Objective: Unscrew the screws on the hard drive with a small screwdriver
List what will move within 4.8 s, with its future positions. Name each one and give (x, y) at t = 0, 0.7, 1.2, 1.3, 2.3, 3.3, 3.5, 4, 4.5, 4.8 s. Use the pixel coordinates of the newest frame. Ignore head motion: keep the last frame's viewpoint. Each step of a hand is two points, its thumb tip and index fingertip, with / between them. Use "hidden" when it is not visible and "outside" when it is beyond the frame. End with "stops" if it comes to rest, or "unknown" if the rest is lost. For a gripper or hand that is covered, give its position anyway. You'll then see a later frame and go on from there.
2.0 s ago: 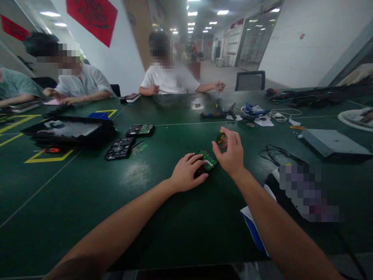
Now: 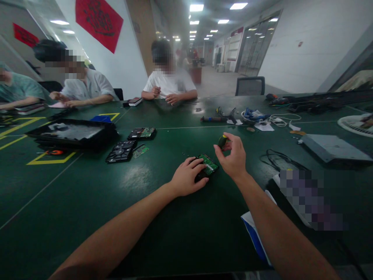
black and yellow screwdriver: (221, 142) (231, 162) (233, 165) (231, 166) (232, 166) (230, 165) (224, 166) (215, 165) stops
left hand: (207, 180)/(207, 167) (206, 171)/(204, 164) (182, 155)/(184, 151) (183, 154)/(185, 150) (183, 154)/(185, 156) (200, 157)/(199, 156) (207, 155)/(204, 157) (210, 169)/(204, 165) (206, 166)/(206, 160) (210, 170)/(208, 165)
right hand: (217, 146)/(224, 133) (227, 150)/(228, 147) (225, 152)/(226, 149) (224, 152)/(226, 148) (223, 152)/(225, 148) (218, 146)/(222, 145) (208, 154)/(210, 155) (202, 173)/(206, 166) (202, 168)/(206, 167) (204, 172)/(206, 170)

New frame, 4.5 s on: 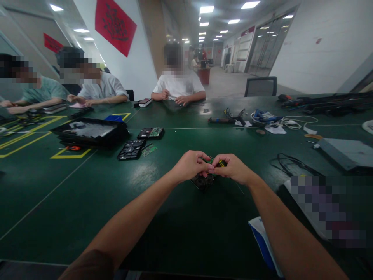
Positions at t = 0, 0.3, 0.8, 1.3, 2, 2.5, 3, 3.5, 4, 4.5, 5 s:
black and yellow screwdriver: (224, 166) (223, 168) (223, 166) (240, 170) (238, 169) (234, 167) (234, 166) (236, 165) (241, 142) (231, 146) (232, 148)
black hard drive with green circuit board: (205, 174) (205, 174) (205, 174) (205, 174) (205, 173) (204, 174) (204, 173) (204, 173) (211, 180) stops
left hand: (213, 167)/(212, 161) (217, 171)/(214, 166) (219, 172)/(218, 160) (224, 171)/(220, 154) (205, 192)/(200, 162) (205, 194)/(202, 165) unknown
right hand: (209, 169)/(212, 168) (211, 173)/(212, 171) (211, 172)/(214, 169) (225, 159)/(227, 160) (219, 167)/(221, 167) (219, 168)/(220, 168) (219, 169)/(220, 168) (219, 164)/(220, 161) (236, 144)/(239, 133) (228, 149)/(230, 132) (229, 148)/(231, 135)

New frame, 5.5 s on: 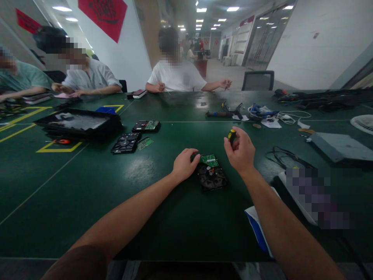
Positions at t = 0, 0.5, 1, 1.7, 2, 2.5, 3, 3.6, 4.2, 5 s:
left hand: (199, 155)/(199, 152) (200, 157)/(202, 154) (199, 157)/(202, 155) (203, 164)/(203, 157) (201, 194)/(203, 158) (203, 193)/(202, 157) (204, 190)/(203, 155) stops

